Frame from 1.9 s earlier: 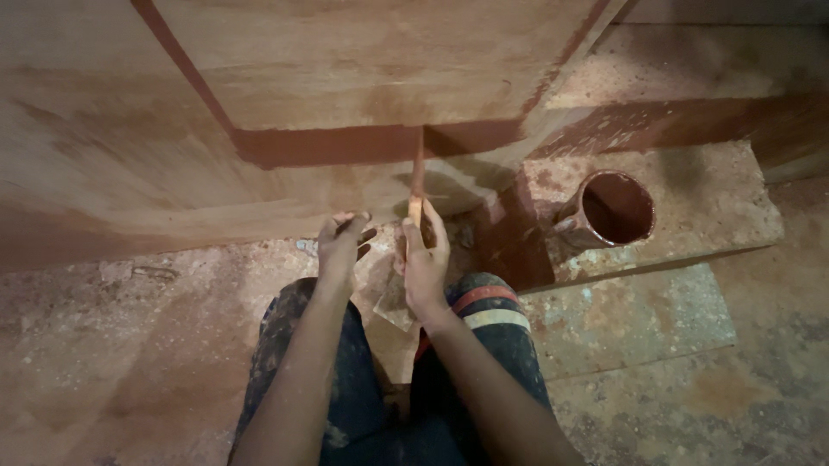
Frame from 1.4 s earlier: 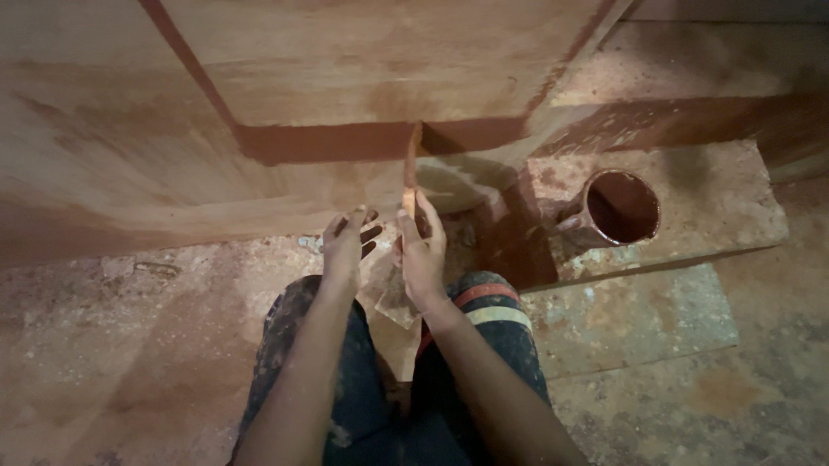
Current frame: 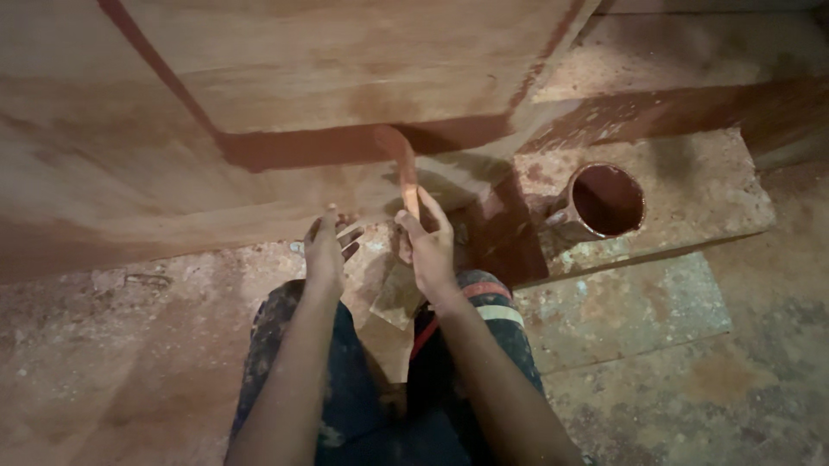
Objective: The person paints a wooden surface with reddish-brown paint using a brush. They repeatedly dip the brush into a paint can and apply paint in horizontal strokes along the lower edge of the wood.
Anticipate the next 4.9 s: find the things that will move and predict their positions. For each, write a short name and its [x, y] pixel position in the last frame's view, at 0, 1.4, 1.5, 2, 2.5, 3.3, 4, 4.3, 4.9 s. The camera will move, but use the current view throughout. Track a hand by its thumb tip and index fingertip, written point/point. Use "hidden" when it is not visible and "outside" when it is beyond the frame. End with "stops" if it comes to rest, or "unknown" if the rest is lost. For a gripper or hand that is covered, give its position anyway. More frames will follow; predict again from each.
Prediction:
wooden-handled paintbrush: [408, 179] [361, 192] [382, 185] [446, 177] [428, 177] [438, 175] [442, 174] [392, 185] [460, 170]
left hand: [330, 209]/[339, 217] [334, 212]/[341, 216] [333, 211]/[343, 219] [333, 210]/[342, 219] [345, 215]/[348, 217] [342, 214]/[350, 222] [354, 214]/[353, 219] [351, 216]/[353, 220] [341, 212]/[345, 217]
right hand: [402, 215]/[414, 185] [364, 235]/[374, 203] [384, 226]/[395, 197] [433, 212]/[447, 186] [415, 214]/[430, 187] [433, 211]/[447, 184] [433, 210]/[448, 183] [392, 226]/[401, 194] [459, 203]/[467, 178]

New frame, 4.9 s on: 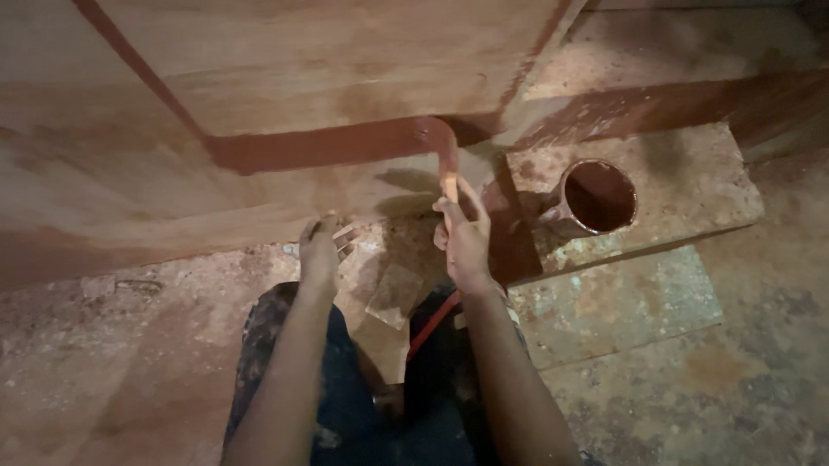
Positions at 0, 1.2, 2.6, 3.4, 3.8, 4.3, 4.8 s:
wooden-handled paintbrush: [448, 168] [459, 167] [353, 194] [352, 199] [441, 181] [448, 185] [411, 188]
left hand: [331, 214]/[336, 219] [338, 212]/[347, 223] [306, 221]/[321, 230] [295, 222]/[311, 226] [303, 216]/[323, 224] [293, 218]/[314, 228] [296, 217]/[316, 227]
right hand: [448, 201]/[456, 176] [451, 197]/[463, 174] [357, 228]/[362, 201] [364, 229]/[368, 201] [432, 201]/[443, 183] [448, 207]/[453, 195] [408, 218]/[410, 202]

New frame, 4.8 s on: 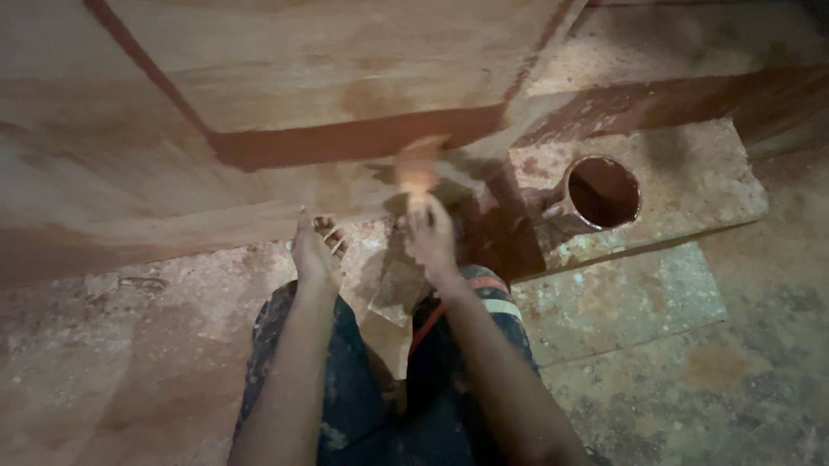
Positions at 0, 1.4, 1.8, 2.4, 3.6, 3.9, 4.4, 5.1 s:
wooden-handled paintbrush: [416, 184] [415, 186] [289, 197] [270, 210] [383, 197] [510, 169] [456, 172] [404, 181]
left hand: [300, 212]/[320, 223] [274, 222]/[286, 225] [234, 234]/[247, 232] [252, 230]/[258, 231] [288, 198]/[292, 205] [284, 201]/[289, 209] [285, 205]/[292, 210] [264, 214]/[268, 212]
right hand: [413, 214]/[415, 198] [402, 209]/[421, 185] [314, 235]/[306, 202] [303, 232]/[294, 204] [404, 231]/[396, 207] [485, 194]/[512, 174] [439, 209]/[456, 187] [393, 218]/[411, 193]

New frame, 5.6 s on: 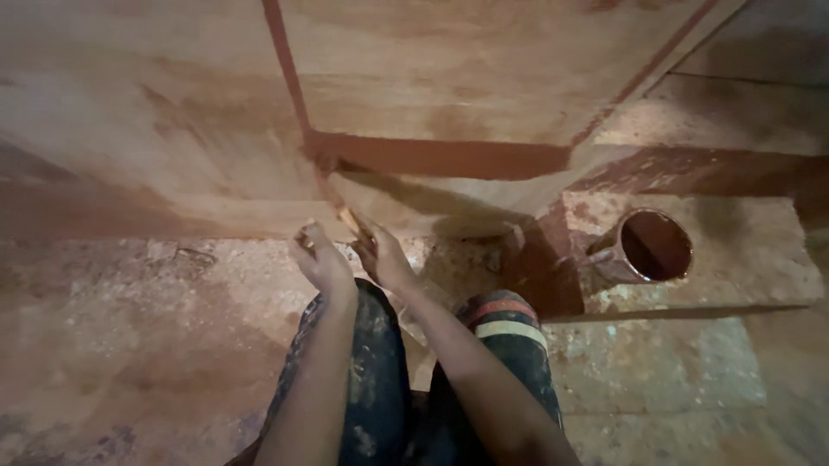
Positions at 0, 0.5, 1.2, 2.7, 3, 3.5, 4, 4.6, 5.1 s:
wooden-handled paintbrush: [339, 205] [517, 223] [508, 218] [487, 204] [383, 219] [486, 206] [497, 203] [399, 216] [437, 208]
left hand: [312, 227]/[311, 228] [319, 218]/[318, 218] [308, 216]/[317, 221] [323, 213]/[332, 216] stops
right hand: [356, 243]/[357, 212] [484, 241]/[511, 227] [477, 241]/[506, 224] [466, 235]/[487, 216] [390, 247]/[400, 217] [463, 237]/[485, 222] [478, 227]/[504, 213] [405, 245]/[420, 214] [430, 232]/[442, 215]

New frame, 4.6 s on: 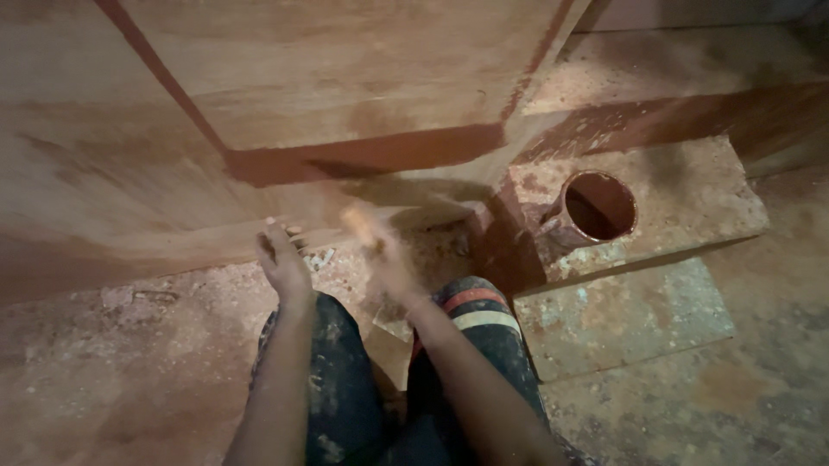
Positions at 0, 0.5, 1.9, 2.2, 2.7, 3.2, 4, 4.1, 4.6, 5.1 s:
wooden-handled paintbrush: [352, 214] [388, 199] [353, 199] [265, 223] [291, 218] [304, 203] [330, 195] [328, 203] [307, 220] [326, 201]
left hand: [269, 225]/[282, 227] [269, 225]/[282, 227] [255, 233]/[266, 241] [238, 237]/[230, 254] [221, 250]/[222, 259] [223, 258]/[227, 262] [217, 255]/[224, 262] [216, 258]/[222, 264] [225, 253]/[226, 257] [234, 249]/[239, 255]
right hand: [363, 242]/[373, 208] [385, 225]/[395, 205] [352, 231]/[364, 205] [290, 246]/[282, 219] [305, 254]/[309, 225] [317, 240]/[319, 213] [333, 231]/[337, 211] [342, 241]/[346, 217] [330, 250]/[328, 224] [344, 238]/[347, 214]

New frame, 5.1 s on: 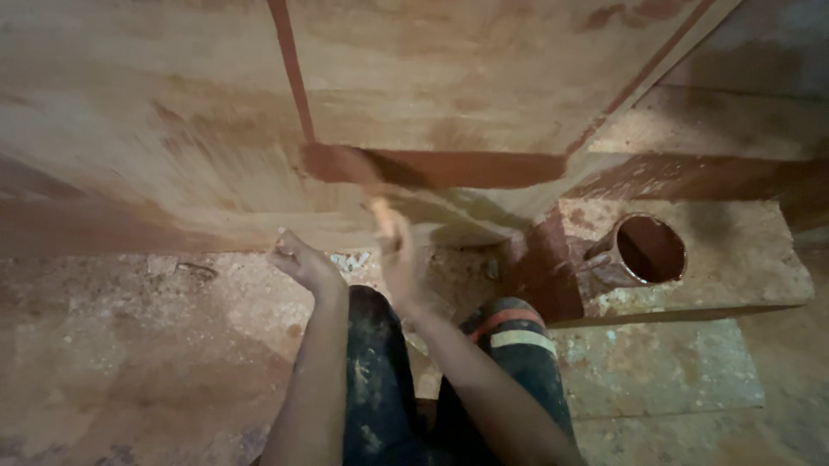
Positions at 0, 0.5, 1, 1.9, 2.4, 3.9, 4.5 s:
wooden-handled paintbrush: [377, 202] [423, 206] [421, 216] [446, 216] [453, 212] [407, 217] [452, 217]
left hand: [282, 234]/[284, 240] [298, 232]/[297, 234] [322, 227]/[313, 222] [327, 227]/[330, 230] [380, 252]/[373, 236] [349, 274]/[318, 221] [345, 268]/[313, 212]
right hand: [388, 240]/[394, 217] [427, 237]/[436, 217] [430, 251]/[435, 235] [449, 249]/[459, 226] [449, 245]/[463, 225] [409, 258]/[416, 230] [443, 246]/[456, 226]

